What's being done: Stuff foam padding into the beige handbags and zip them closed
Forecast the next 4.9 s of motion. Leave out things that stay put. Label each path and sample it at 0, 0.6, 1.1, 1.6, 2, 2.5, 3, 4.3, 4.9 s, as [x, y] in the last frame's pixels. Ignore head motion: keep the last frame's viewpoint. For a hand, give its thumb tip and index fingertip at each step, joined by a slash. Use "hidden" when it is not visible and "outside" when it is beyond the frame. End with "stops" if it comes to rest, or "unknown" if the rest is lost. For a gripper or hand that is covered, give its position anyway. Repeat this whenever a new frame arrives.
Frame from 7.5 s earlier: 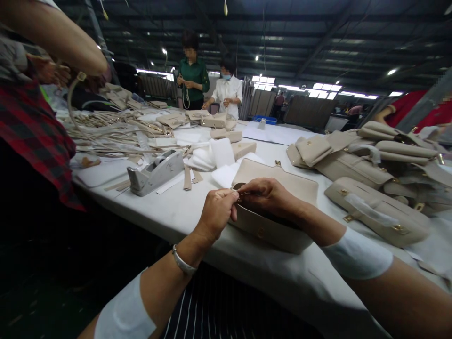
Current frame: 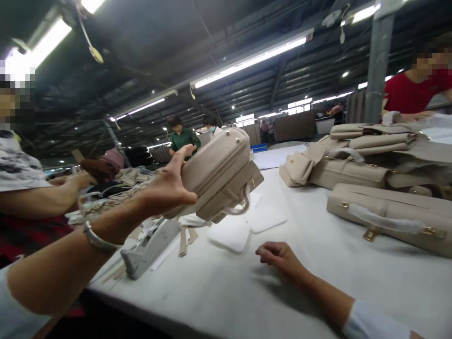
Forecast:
beige handbag with gold clasp: [214, 175] [257, 262] [258, 273] [262, 265] [266, 268] [260, 264] [257, 264] [256, 260] [254, 259]
left hand: [194, 194]/[191, 146] [261, 292]/[259, 273] [227, 280]/[226, 269] [225, 283]/[232, 286] [213, 259]/[213, 265] [207, 273]/[207, 253] [209, 268]/[209, 253] [212, 252]/[222, 247] [274, 253]/[275, 248]
right hand: [259, 248]/[258, 255] [285, 250]/[272, 243] [285, 229]/[268, 236] [285, 228]/[279, 226] [291, 247]/[294, 246] [220, 258]/[212, 256] [220, 260]/[225, 253] [291, 249]/[296, 246] [303, 247]/[295, 248]

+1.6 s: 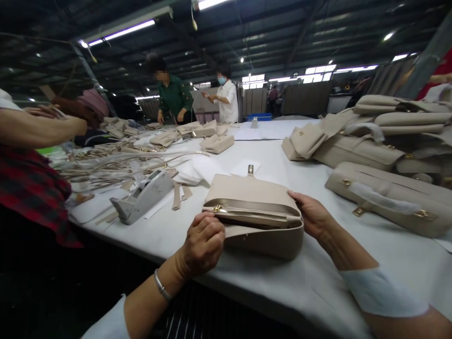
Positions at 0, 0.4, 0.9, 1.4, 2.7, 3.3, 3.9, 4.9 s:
left hand: [220, 238]/[226, 241] [209, 216]/[209, 221] [202, 228]/[204, 210] [204, 224]/[205, 211] [208, 210]/[219, 206] [273, 217]/[275, 213] [283, 212]/[275, 212] [285, 203]/[277, 212]
right hand: [285, 196]/[279, 194] [285, 214]/[288, 213] [218, 216]/[208, 214] [217, 218]/[222, 212] [296, 216]/[300, 213] [309, 215]/[297, 215] [293, 209]/[285, 211] [289, 199]/[291, 207]

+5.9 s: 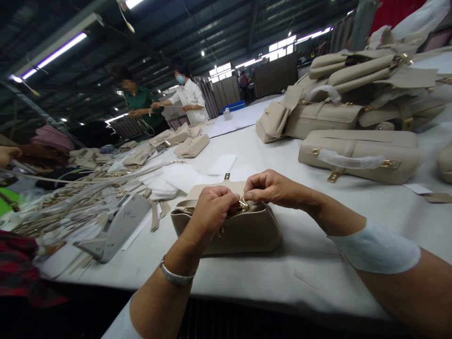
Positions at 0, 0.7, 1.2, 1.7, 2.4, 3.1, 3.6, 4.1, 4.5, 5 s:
beige handbag with gold clasp: [228, 226] [224, 226] [224, 225] [221, 223] [206, 209] [200, 216] [189, 230] stops
white foam padding sheet: [222, 165] [222, 165] [222, 165] [222, 165] [222, 165] [221, 166] [197, 173] [182, 248] [187, 258] [197, 275]
left hand: [239, 197]/[237, 208] [236, 193]/[234, 204] [234, 192]/[237, 207] [235, 201]/[236, 208] [193, 230]/[198, 217] [190, 233]/[193, 223] [183, 229]/[141, 197] [189, 261]/[161, 218] [179, 276]/[177, 235] [187, 289]/[193, 259]
right hand: [246, 199]/[248, 200] [248, 203]/[247, 200] [244, 208]/[246, 204] [246, 207]/[247, 204] [240, 169]/[242, 170] [222, 165]/[224, 163] [200, 197]/[193, 186] [151, 309]/[151, 287] [196, 298]/[134, 237] [202, 284]/[176, 280]

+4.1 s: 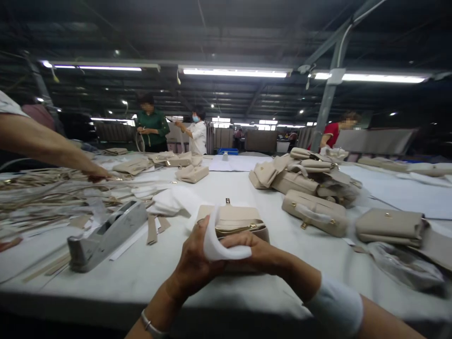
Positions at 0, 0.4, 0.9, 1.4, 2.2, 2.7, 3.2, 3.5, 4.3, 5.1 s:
beige handbag with gold clasp: [237, 232] [237, 232] [237, 232] [234, 246] [236, 247] [237, 247] [233, 248] stops
white foam padding sheet: [222, 245] [228, 251] [230, 267] [272, 198] [250, 209] [254, 212] [250, 218] [255, 215] [243, 225] [236, 229]
left hand: [225, 257]/[213, 220] [226, 260]/[225, 233] [228, 273]/[232, 253] [221, 254]/[223, 241] [218, 247]/[218, 247] [214, 245]/[214, 240] [213, 254]/[217, 246] [211, 256]/[228, 228] [208, 256]/[214, 249] [204, 262]/[214, 256]
right hand: [226, 266]/[214, 260] [242, 271]/[233, 218] [246, 263]/[232, 257] [277, 206]/[278, 201] [254, 216]/[255, 210] [257, 218]/[260, 212] [253, 225]/[260, 217] [256, 223]/[263, 212] [249, 232]/[255, 224] [247, 238]/[244, 230]

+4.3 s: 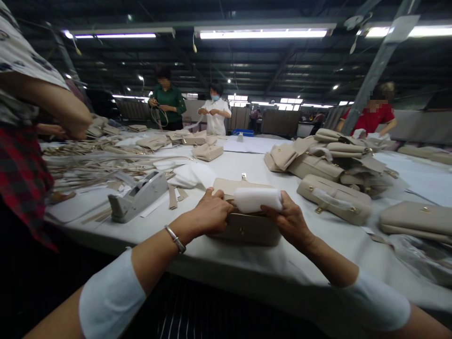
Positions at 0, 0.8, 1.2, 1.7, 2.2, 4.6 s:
beige handbag with gold clasp: [245, 220] [246, 218] [246, 220] [246, 220] [255, 224] [245, 224]
white foam padding sheet: [257, 200] [250, 203] [241, 209] [235, 210] [260, 221] hidden
left hand: [223, 222]/[228, 217] [219, 226]/[228, 223] [223, 225]/[229, 225] [224, 226]/[233, 222] [227, 223]/[238, 220] [226, 225]/[225, 201]
right hand: [263, 206]/[270, 199] [261, 211]/[259, 204] [252, 216]/[250, 211] [235, 216]/[230, 203] [236, 216]/[235, 210] [225, 215]/[228, 210]

